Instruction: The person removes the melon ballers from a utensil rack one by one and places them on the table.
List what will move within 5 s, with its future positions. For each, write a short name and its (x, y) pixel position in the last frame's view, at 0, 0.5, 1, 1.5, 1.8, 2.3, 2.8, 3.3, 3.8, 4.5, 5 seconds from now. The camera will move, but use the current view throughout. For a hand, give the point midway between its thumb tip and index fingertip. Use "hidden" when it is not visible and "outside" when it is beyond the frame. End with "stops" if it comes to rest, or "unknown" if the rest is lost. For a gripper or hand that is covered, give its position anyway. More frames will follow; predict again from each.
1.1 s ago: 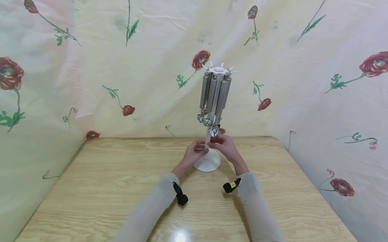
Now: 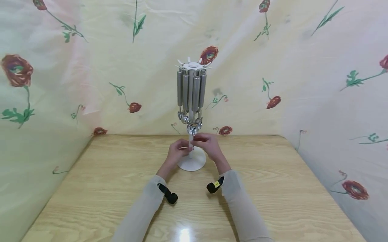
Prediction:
white utensil rack: (192, 116) (178, 116) stops
large steel scoop: (196, 100) (184, 99) (186, 99) (185, 99) (185, 99) (185, 99) (185, 99) (185, 100) (185, 101) (188, 102) (196, 104)
large steel scoop: (190, 99) (176, 100) stops
small steel melon baller: (202, 93) hidden hidden hidden hidden hidden hidden hidden hidden hidden (188, 93)
medium steel melon baller: (185, 95) (166, 94) stops
left hand: (198, 147) (186, 147) (186, 147) (186, 147) (186, 148) stops
right hand: (198, 139) (186, 138) (185, 138) (187, 137) (200, 129) (202, 104) (196, 98) (193, 100) (190, 102) (194, 103) (201, 104)

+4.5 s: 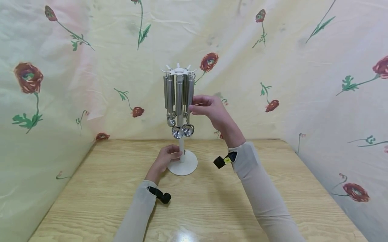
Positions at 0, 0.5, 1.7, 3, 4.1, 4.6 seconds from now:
large steel scoop: (190, 104) (197, 106) (208, 144) (202, 155) stops
right hand: (195, 105) (202, 106) (215, 139) (208, 149) stops

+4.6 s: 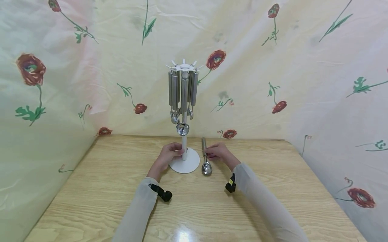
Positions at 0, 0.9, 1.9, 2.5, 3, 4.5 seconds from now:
large steel scoop: (184, 101) (184, 101) (182, 103) (183, 103) (183, 102) (216, 130)
right hand: (211, 151) (209, 133) (189, 101) (188, 102) (189, 102) (222, 126)

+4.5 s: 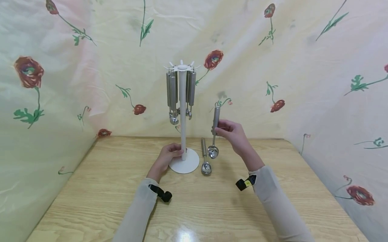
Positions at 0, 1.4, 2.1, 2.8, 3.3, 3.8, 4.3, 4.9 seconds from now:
large steel scoop: (215, 130) (215, 150) (213, 152) (212, 154) stops
right hand: (221, 125) (219, 143) (218, 146) (217, 148) (217, 149) (216, 149) (218, 146) (214, 124)

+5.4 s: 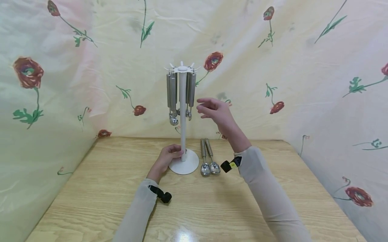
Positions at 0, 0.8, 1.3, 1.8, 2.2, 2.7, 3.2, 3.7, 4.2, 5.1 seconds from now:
small steel melon baller: (192, 95) (191, 96) (192, 96) (194, 96) (200, 96) (208, 109) (215, 128) (216, 141) (217, 148) (218, 151)
right hand: (204, 104) (196, 99) (197, 98) (200, 97) (206, 96) (214, 109) (222, 127) (223, 141) (224, 146) (224, 150)

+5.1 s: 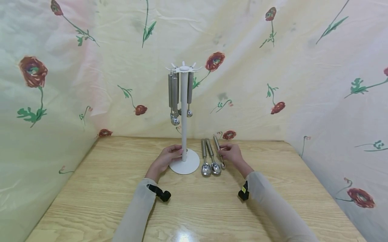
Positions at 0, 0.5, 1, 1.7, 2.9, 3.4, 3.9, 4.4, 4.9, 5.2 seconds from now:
right hand: (225, 150) (225, 152) (224, 152) (224, 149) (190, 109) (184, 107) (180, 107) stops

